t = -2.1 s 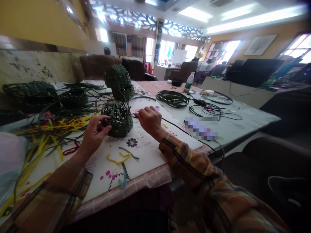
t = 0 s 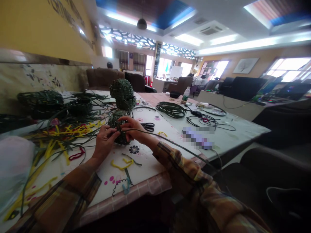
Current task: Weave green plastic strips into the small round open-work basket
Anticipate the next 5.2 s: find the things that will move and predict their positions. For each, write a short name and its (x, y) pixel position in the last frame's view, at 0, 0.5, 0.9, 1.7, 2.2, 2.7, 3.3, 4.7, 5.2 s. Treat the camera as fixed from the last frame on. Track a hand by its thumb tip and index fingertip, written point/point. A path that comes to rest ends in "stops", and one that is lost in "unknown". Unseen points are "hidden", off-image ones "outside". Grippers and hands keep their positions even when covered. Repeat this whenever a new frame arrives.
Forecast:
long green plastic strip: (170, 140) (168, 144) (169, 155) (161, 143) (161, 142) (161, 144) (164, 144) (169, 143) (170, 143)
left hand: (118, 132)/(117, 133) (118, 131)/(117, 132) (116, 130)/(115, 131) (119, 133)/(117, 132) (118, 133)/(115, 132) (118, 132)/(114, 128) (120, 132)/(119, 122) (126, 132)/(123, 120) (124, 130)/(122, 118)
right hand: (121, 130)/(117, 121) (122, 127)/(125, 128) (123, 133)/(123, 134) (130, 134)/(126, 135) (131, 133)/(126, 134) (130, 131)/(132, 133) (131, 130)/(133, 132) (135, 126)/(137, 128) (137, 126)/(136, 129)

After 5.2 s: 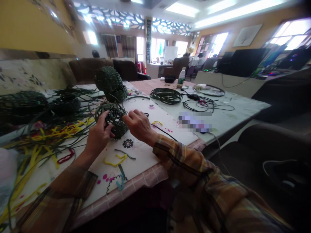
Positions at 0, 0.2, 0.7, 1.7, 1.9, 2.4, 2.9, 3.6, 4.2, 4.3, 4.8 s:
long green plastic strip: (164, 132) (167, 132) (164, 130) (160, 132) (159, 139) (158, 112) (162, 118) (169, 132) (168, 137) (167, 137) (171, 138)
left hand: (112, 125)/(109, 112) (111, 125)/(109, 113) (112, 126)/(111, 120) (112, 125)/(112, 123) (112, 124)/(111, 123) (112, 126)/(112, 126) (114, 126)/(111, 129) (109, 124)/(105, 132) (111, 124)/(108, 130) (111, 125)/(108, 125) (108, 125)/(106, 122)
right hand: (126, 119)/(126, 122) (119, 127)/(122, 129) (123, 124)/(120, 126) unknown

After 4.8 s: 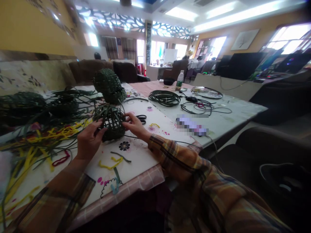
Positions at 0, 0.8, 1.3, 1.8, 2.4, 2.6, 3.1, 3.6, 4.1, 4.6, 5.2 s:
long green plastic strip: (168, 140) (168, 141) (168, 141) (167, 140) (164, 128) (164, 132) (165, 134) (161, 137) (159, 131) (160, 133) (165, 137)
left hand: (105, 128)/(103, 124) (103, 133)/(105, 129) (108, 131)/(107, 125) (111, 131)/(108, 128) (110, 131)/(108, 126) (110, 131)/(108, 126) (109, 127)/(109, 127) (111, 128)/(111, 131) (108, 127)/(109, 129) (108, 127)/(111, 125) (112, 127)/(111, 128)
right hand: (122, 123)/(122, 118) (119, 123)/(119, 117) (119, 123)/(120, 117) (118, 122)/(119, 117) (122, 121)/(123, 126) (120, 121)/(122, 125) (113, 126)/(116, 126) (106, 123)/(106, 119) (117, 131)/(117, 134) (118, 129)/(123, 130) (123, 135)/(126, 139)

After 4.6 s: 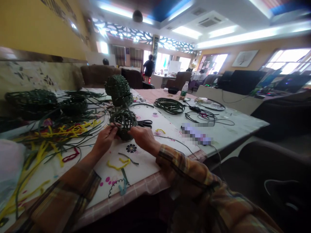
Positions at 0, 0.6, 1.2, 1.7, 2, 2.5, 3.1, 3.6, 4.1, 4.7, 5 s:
long green plastic strip: (168, 138) (171, 143) (170, 142) (172, 140) (170, 142) (170, 137) (169, 125) (165, 141) (168, 117) (165, 112) (163, 112)
left hand: (119, 128)/(121, 127) (122, 128)/(120, 130) (126, 130)/(123, 128) (128, 128)/(124, 128) (128, 129)/(125, 127) (131, 131)/(125, 130) (129, 130)/(124, 129) (129, 130)/(123, 130) (123, 125)/(118, 126) (126, 127)/(120, 128) (125, 127)/(120, 127)
right hand: (128, 131)/(132, 133) (130, 138)/(133, 141) (130, 134)/(130, 132) (131, 134)/(130, 132) (129, 134)/(129, 128) (131, 131)/(129, 127) (136, 127)/(137, 130) (125, 123)/(128, 126) (135, 128)/(135, 131) (124, 125)/(124, 129) (124, 127)/(125, 128)

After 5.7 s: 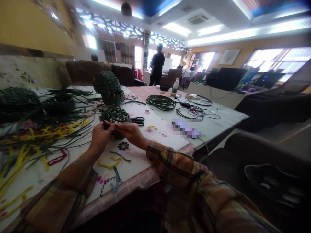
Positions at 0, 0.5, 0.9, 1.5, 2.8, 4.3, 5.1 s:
long green plastic strip: (153, 142) (160, 123) (163, 133) (158, 134) (167, 136) hidden hidden
left hand: (117, 126)/(112, 126) (117, 125)/(111, 125) (114, 123)/(108, 123) (107, 121)/(103, 120) (113, 124)/(109, 123) (113, 123)/(109, 127) (113, 123)/(111, 128)
right hand: (116, 127)/(113, 128) (127, 125)/(130, 126) (125, 126)/(128, 129) (121, 128)/(122, 131) (127, 126)/(127, 124) (115, 116)/(116, 118) (113, 107)/(113, 109)

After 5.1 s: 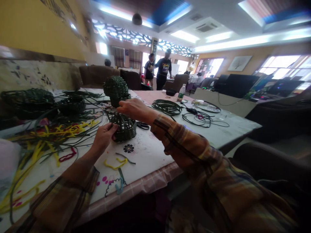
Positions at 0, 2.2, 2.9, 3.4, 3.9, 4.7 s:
left hand: (120, 125)/(118, 130) (122, 129)/(116, 131) (121, 129)/(115, 123) (120, 130)/(114, 124) (116, 127)/(109, 116) (119, 125)/(116, 118)
right hand: (121, 110)/(121, 112) (126, 125)/(129, 121) (128, 127)/(129, 119) (127, 133)/(131, 119) (130, 130)/(132, 126) (131, 127)/(134, 130)

